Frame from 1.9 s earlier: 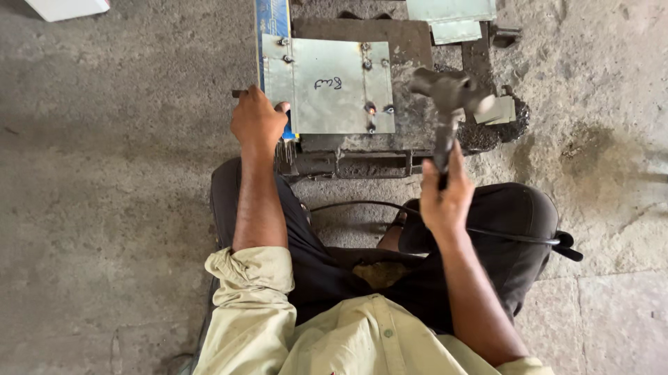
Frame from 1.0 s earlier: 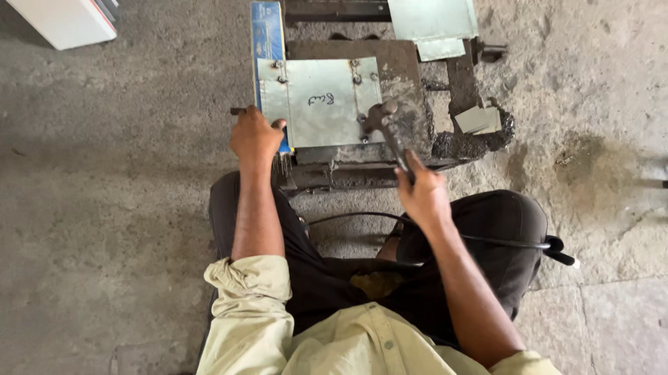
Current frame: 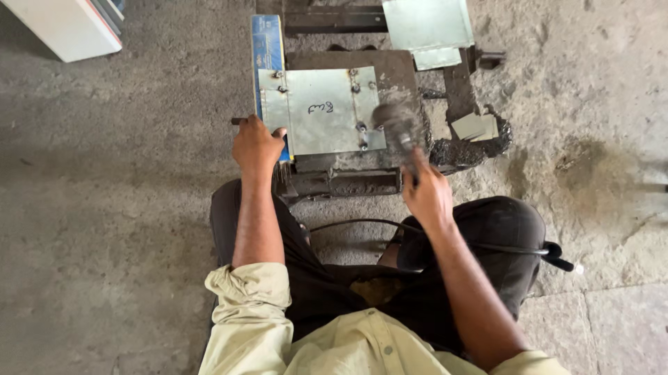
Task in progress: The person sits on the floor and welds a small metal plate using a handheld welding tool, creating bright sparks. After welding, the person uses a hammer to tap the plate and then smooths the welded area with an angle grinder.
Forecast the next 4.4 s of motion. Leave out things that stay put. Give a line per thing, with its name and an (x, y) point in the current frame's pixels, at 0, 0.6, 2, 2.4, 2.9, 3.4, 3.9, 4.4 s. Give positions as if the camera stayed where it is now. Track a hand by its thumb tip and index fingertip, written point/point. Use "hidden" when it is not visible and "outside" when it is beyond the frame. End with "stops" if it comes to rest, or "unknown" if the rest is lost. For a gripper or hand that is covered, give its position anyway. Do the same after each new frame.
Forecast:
ball-peen hammer with metal handle: (404, 141) (428, 126) (419, 147) (417, 160) (422, 153) (423, 145) (423, 151) (423, 151)
large welded metal plate with handwriting: (320, 110) (320, 109) (343, 99) (322, 94) (340, 106) stops
left hand: (284, 131)/(257, 126) (283, 132)/(256, 127) (307, 122)/(309, 128) (285, 120)/(290, 128) (350, 165)/(347, 168) (347, 184)/(349, 175) (347, 185)/(348, 182) (347, 188)/(347, 181)
right hand: (409, 165)/(419, 145) (419, 167)/(434, 147) (414, 172)/(422, 157) (414, 185)/(422, 167) (420, 176)/(437, 141) (424, 163)/(438, 141) (462, 138)/(482, 129) (465, 126)/(476, 120)

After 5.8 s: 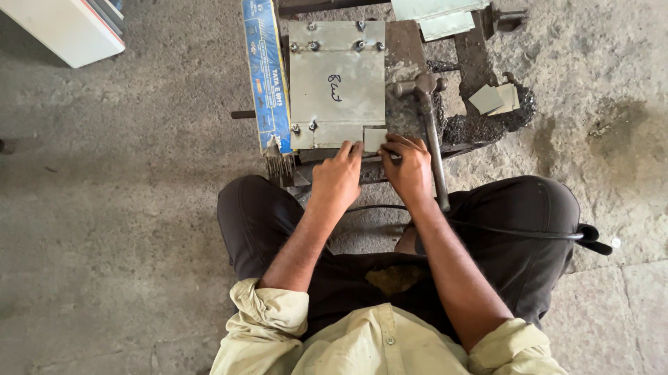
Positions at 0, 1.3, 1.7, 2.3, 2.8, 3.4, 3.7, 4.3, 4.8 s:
small square metal piece: (375, 140) (374, 136) (373, 134) (375, 147) (374, 143) (383, 140) (391, 133) (382, 120) (384, 120)
left hand: (350, 183)/(356, 144) (348, 175)/(355, 128) (352, 167)/(361, 141) (348, 177)/(354, 126) (352, 173)/(354, 126) (351, 177)/(357, 145) (353, 179)/(361, 138) (358, 172)/(365, 134) (363, 173)/(367, 133)
right hand: (383, 152)/(385, 144) (378, 145)/(398, 130) (377, 146)/(398, 130) (375, 164)/(381, 145) (392, 155)/(378, 141) (388, 152)/(380, 140) (396, 144)/(391, 135) (393, 134)/(386, 126) (391, 130)/(395, 123)

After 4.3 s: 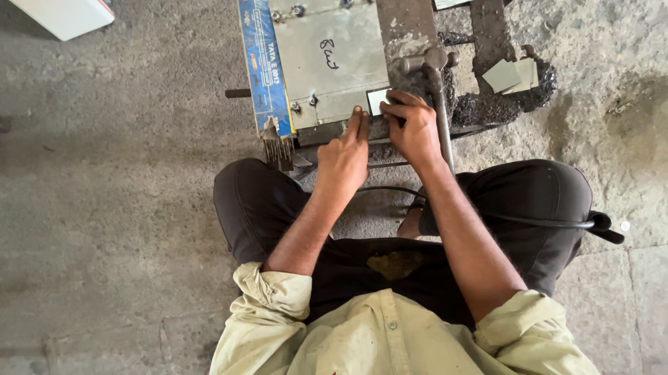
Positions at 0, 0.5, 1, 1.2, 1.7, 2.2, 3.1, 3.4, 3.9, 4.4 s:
black welding electrode holder with cable: hidden hidden hidden hidden hidden hidden (634, 189) (559, 121) (555, 120) (505, 121)
left hand: (352, 155)/(360, 115) (356, 156)/(362, 114) (356, 148)/(359, 100) (361, 141)/(370, 104) (366, 138)/(373, 106) (364, 139)/(374, 106) (358, 145)/(373, 109) stops
right hand: (390, 116)/(383, 107) (387, 111)/(392, 104) (384, 114)/(402, 106) (385, 114)/(401, 106) (388, 114)/(398, 107) (477, 148)/(502, 137) (620, 191)/(626, 183) (570, 125)/(589, 111) (512, 131)/(571, 119) (512, 131)/(546, 114)

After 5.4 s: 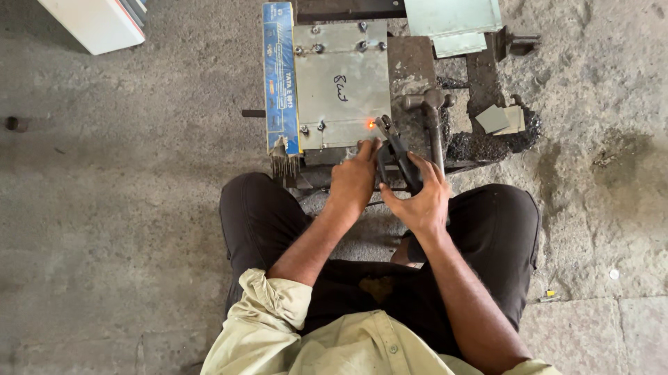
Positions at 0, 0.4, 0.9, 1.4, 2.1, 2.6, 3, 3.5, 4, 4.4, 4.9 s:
black welding electrode holder with cable: (401, 156) (400, 155) (399, 156) (398, 155) (401, 158) (415, 153) (426, 149) (419, 153) (419, 153) (447, 143) (445, 145)
left hand: (370, 165)/(376, 142) (375, 157)/(372, 141) (370, 166)/(371, 143) (370, 166)/(370, 144) (373, 168)/(370, 149) (376, 168)/(373, 147) (365, 174)/(376, 143) (362, 174)/(375, 142) (369, 166)/(373, 149) (362, 171)/(374, 140) (357, 184)/(363, 144)
right hand: (386, 186)/(412, 153) (384, 186)/(410, 153) (385, 187)/(411, 153) (385, 188)/(410, 154) (385, 187)/(411, 154) (389, 184)/(414, 153) (410, 179)/(437, 152) (405, 182)/(432, 153) (403, 181)/(430, 152) (430, 168)/(460, 143) (429, 170)/(456, 146)

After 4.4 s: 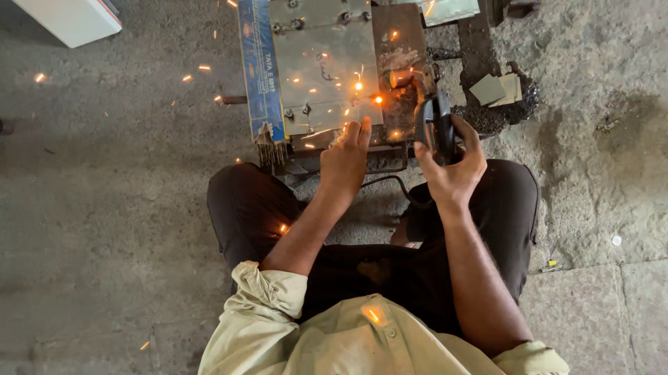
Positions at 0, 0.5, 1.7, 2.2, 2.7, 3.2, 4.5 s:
ball-peen hammer with metal handle: (426, 104) (426, 104) (428, 131) (431, 108) (431, 108) (431, 108) (419, 118)
large welded metal plate with handwriting: (327, 65) (327, 65) (327, 65) (340, 58) (324, 62) (324, 79) (324, 79)
black welding electrode holder with cable: (438, 119) (436, 121) (515, 133) (432, 129) (406, 138) (391, 145) (487, 133)
left hand: (352, 152)/(364, 117) (347, 165)/(351, 123) (398, 113)/(404, 84) (343, 160)/(348, 123) (339, 154)/(340, 119) (337, 156)/(340, 125) (420, 73)/(411, 63)
right hand: (421, 146)/(452, 118) (419, 149)/(449, 121) (530, 143)/(511, 133) (415, 160)/(448, 132) (385, 171)/(417, 135) (375, 176)/(399, 138) (481, 152)/(497, 139)

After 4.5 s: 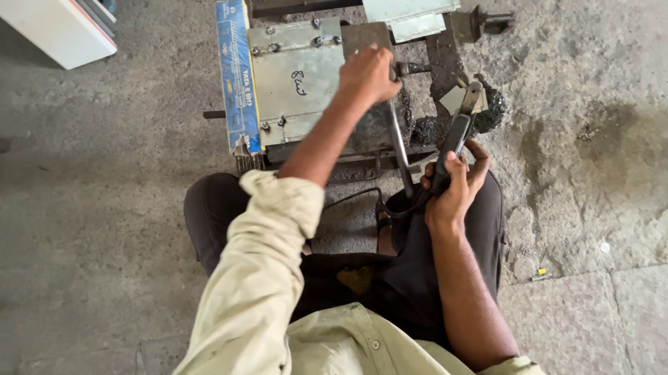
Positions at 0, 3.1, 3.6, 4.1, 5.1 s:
ball-peen hammer with metal handle: (395, 125) hidden hidden hidden (428, 85)
black welding electrode holder with cable: (456, 135) (378, 175) (377, 172) (370, 181) (371, 177)
right hand: (451, 154)/(468, 141) (361, 193)/(377, 157) (371, 202)/(383, 169) (372, 204)/(376, 176) (368, 201)/(376, 171)

